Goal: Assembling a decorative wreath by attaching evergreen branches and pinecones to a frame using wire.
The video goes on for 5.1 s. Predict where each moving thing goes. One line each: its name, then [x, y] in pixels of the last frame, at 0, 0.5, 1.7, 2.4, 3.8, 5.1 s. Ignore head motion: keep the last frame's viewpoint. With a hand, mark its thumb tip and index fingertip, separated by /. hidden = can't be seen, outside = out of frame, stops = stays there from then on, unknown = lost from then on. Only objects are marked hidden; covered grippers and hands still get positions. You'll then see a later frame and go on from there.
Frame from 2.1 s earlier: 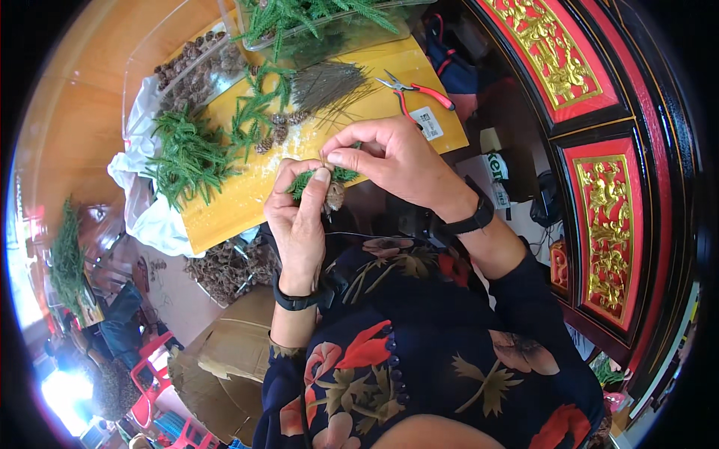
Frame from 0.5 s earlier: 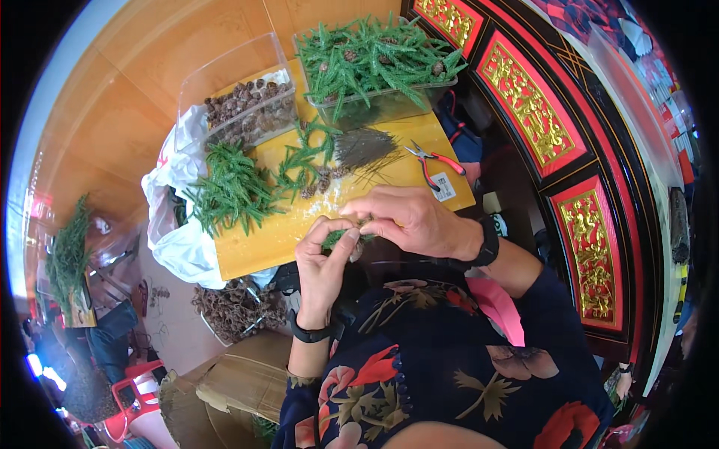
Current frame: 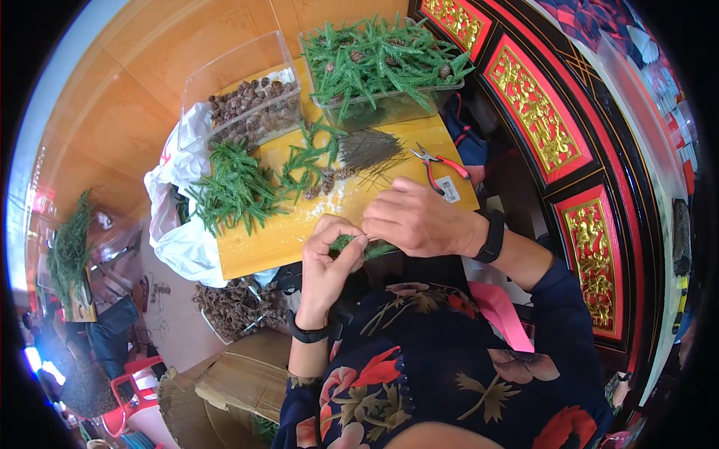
evergreen sprig with attached pinecone: [357, 247] [357, 230] [364, 252] [364, 254] [354, 239] [340, 238]
red-handled needle-nose pliers: [435, 164] [429, 163] [392, 218] [393, 219] [394, 219] [354, 210]
left hand: [365, 242]/[364, 237] [358, 228]/[358, 223] [345, 229]/[349, 227] [349, 229]/[352, 223] [349, 229]/[350, 220] [328, 227]/[326, 220]
right hand: [379, 237]/[368, 229] [414, 185]/[421, 168] [410, 227]/[400, 205] [403, 233]/[399, 219] [398, 232]/[408, 223] [380, 201]/[381, 194]

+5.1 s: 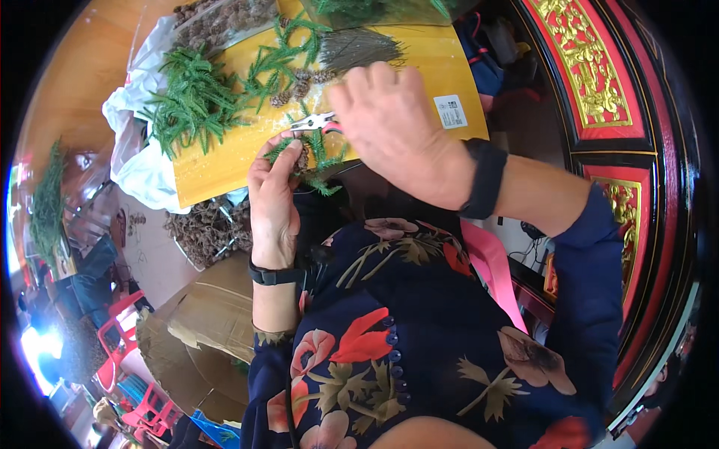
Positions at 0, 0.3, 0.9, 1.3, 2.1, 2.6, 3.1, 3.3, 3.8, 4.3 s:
evergreen sprig with attached pinecone: [308, 157] [296, 151] [306, 152] [308, 156] [318, 173] [327, 180] [327, 156] [325, 156] [313, 121] outside
red-handled needle-nose pliers: [326, 121] [345, 123] [350, 138] [350, 142] [359, 139] [362, 136] [368, 139] [365, 140] [356, 110] outside
right hand: [365, 112]/[367, 103] [377, 139]/[369, 122] [382, 160]/[365, 144] [381, 160]/[372, 146] [373, 159]/[370, 128] [373, 154]/[373, 129] [375, 161]/[381, 144] [370, 164]/[378, 150] [367, 126]/[377, 116] outside

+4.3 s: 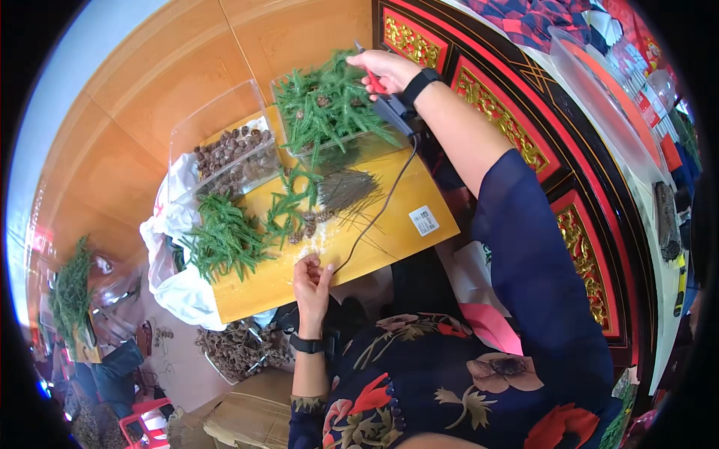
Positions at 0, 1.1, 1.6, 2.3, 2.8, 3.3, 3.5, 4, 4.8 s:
red-handled needle-nose pliers: [372, 77] [415, 198] stops
small brown pinecone: [325, 216] [325, 216] [313, 221] [298, 228] [324, 242] [326, 244] [326, 245] [327, 250] [345, 263]
thin dark wire: hidden [380, 240] [380, 240] [375, 257] [380, 244] [385, 236] [384, 238] [384, 243] [391, 241]
left hand: [329, 267]/[316, 257] [341, 273]/[336, 264] [319, 219]/[320, 209] [288, 233]/[287, 223] [312, 252]/[314, 230] [316, 255]/[313, 233] [319, 257]/[310, 233] [324, 262]/[314, 241] [336, 271]/[329, 259]
right hand: [344, 59]/[352, 73] [410, 214]/[420, 189] [376, 256]/[370, 248] [380, 276]/[376, 267] [380, 254]/[376, 250] [361, 255]/[354, 237] [362, 256]/[356, 235] [360, 256]/[355, 235] [361, 262]/[356, 247]

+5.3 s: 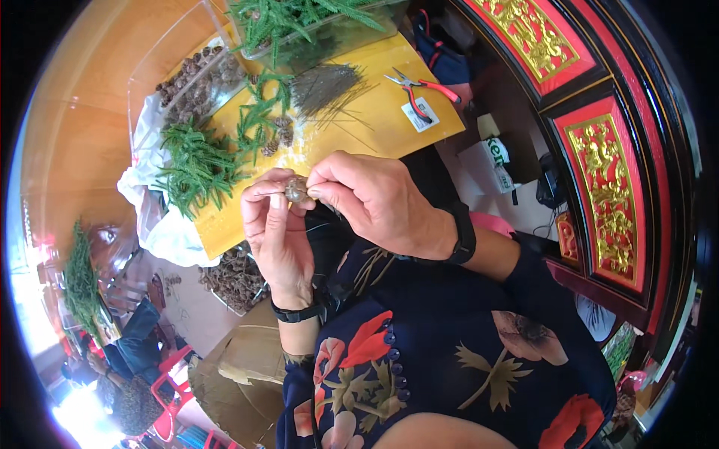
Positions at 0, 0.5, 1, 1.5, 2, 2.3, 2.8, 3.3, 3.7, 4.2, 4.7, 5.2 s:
small brown pinecone: [297, 190] [292, 205] [273, 233] [298, 230] [324, 211] [323, 210] [319, 206] [332, 198] [324, 191] [330, 201] [325, 192] [334, 198]
thin dark wire: [306, 191] [304, 202] [285, 226] [306, 219] [295, 211] [296, 200] [301, 191] [319, 178] [323, 168] [325, 185] [327, 175] [327, 181]
left hand: [279, 196]/[276, 186] [269, 210]/[266, 199] [260, 247]/[252, 235] [284, 247]/[283, 226] [305, 216]/[309, 203] [305, 208]/[310, 199] [307, 202]/[305, 199] [324, 194]/[330, 190] [314, 182]/[322, 182] [323, 192]/[331, 189] [331, 189]/[327, 186] [327, 191]/[335, 191]
right hand: [324, 187]/[323, 182] [321, 195]/[320, 191] [301, 215]/[299, 212] [321, 208]/[319, 206] [348, 183]/[346, 179] [363, 166]/[357, 159] [328, 186]/[319, 187] [325, 182]/[322, 183] [335, 175]/[331, 174] [342, 190]/[330, 185] [340, 175]/[331, 169] [349, 188]/[336, 180]

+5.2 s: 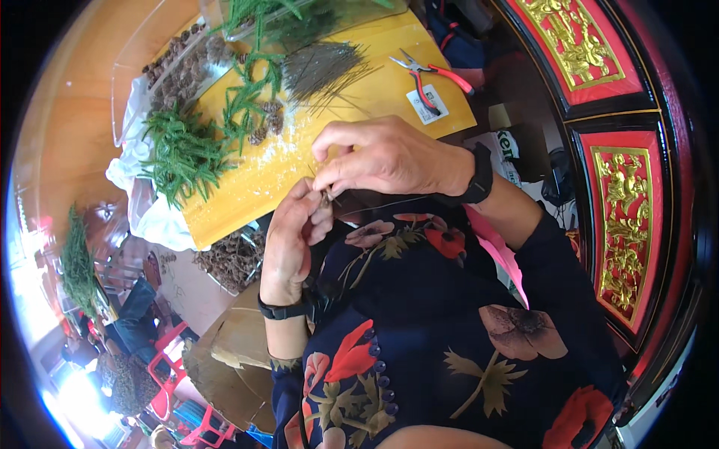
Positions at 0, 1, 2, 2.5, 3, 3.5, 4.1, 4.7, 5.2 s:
small brown pinecone: [324, 199] [324, 179] [350, 162] [368, 162] [368, 162] [346, 178] [319, 135] [342, 151] [295, 199]
thin dark wire: [316, 180] [327, 163] [350, 139] [371, 140] [370, 142] [338, 154] hidden hidden hidden
branched evergreen sprig: [242, 110] [242, 110] [242, 110] [242, 101] [191, 97] [273, 140] [303, 140] [299, 152] [288, 158]
left hand: [316, 189]/[325, 189] [331, 171]/[337, 174] [322, 156]/[316, 149] [230, 115]/[216, 114] [194, 112]/[194, 114] [237, 164]/[242, 161] [290, 168]/[269, 144] [266, 172]/[271, 156] [274, 171]/[267, 156]
right hand: [341, 189]/[326, 180] [341, 166]/[334, 165] [362, 145]/[355, 151] [382, 143]/[375, 149] [381, 145]/[372, 149] [349, 155]/[341, 158] [337, 114]/[318, 121] [350, 122]/[332, 137] [310, 180]/[308, 173]

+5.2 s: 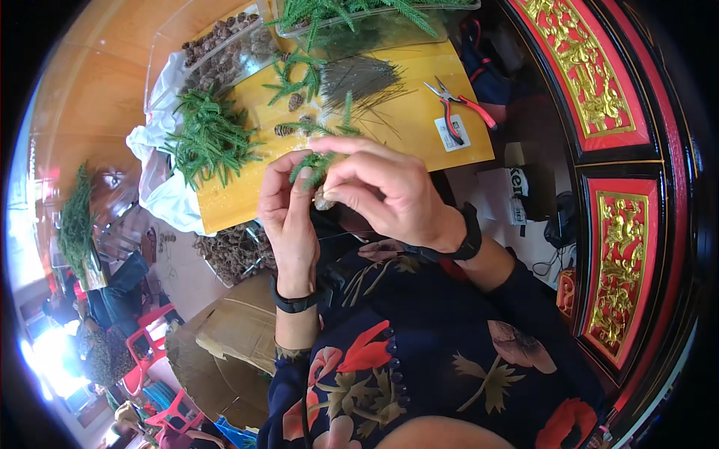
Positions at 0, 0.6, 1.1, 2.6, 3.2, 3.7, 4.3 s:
small brown pinecone: [324, 199] [343, 195] [348, 183] [357, 190] [374, 185] [421, 173] [408, 209]
branched evergreen sprig: [319, 159] [317, 159] [321, 160] [331, 170] [327, 181] [328, 163] [314, 248]
left hand: [304, 170]/[300, 154] [287, 169]/[289, 158] [298, 168]/[289, 163] [303, 172]/[301, 164] [289, 171]/[294, 171] [284, 180]/[292, 178] [285, 259]/[289, 255]
right hand: [340, 184]/[340, 177] [356, 186]/[358, 181] [362, 169]/[363, 168] [362, 173]/[360, 174] [384, 167]/[372, 166] [432, 160]/[416, 160] [412, 189]/[400, 196]

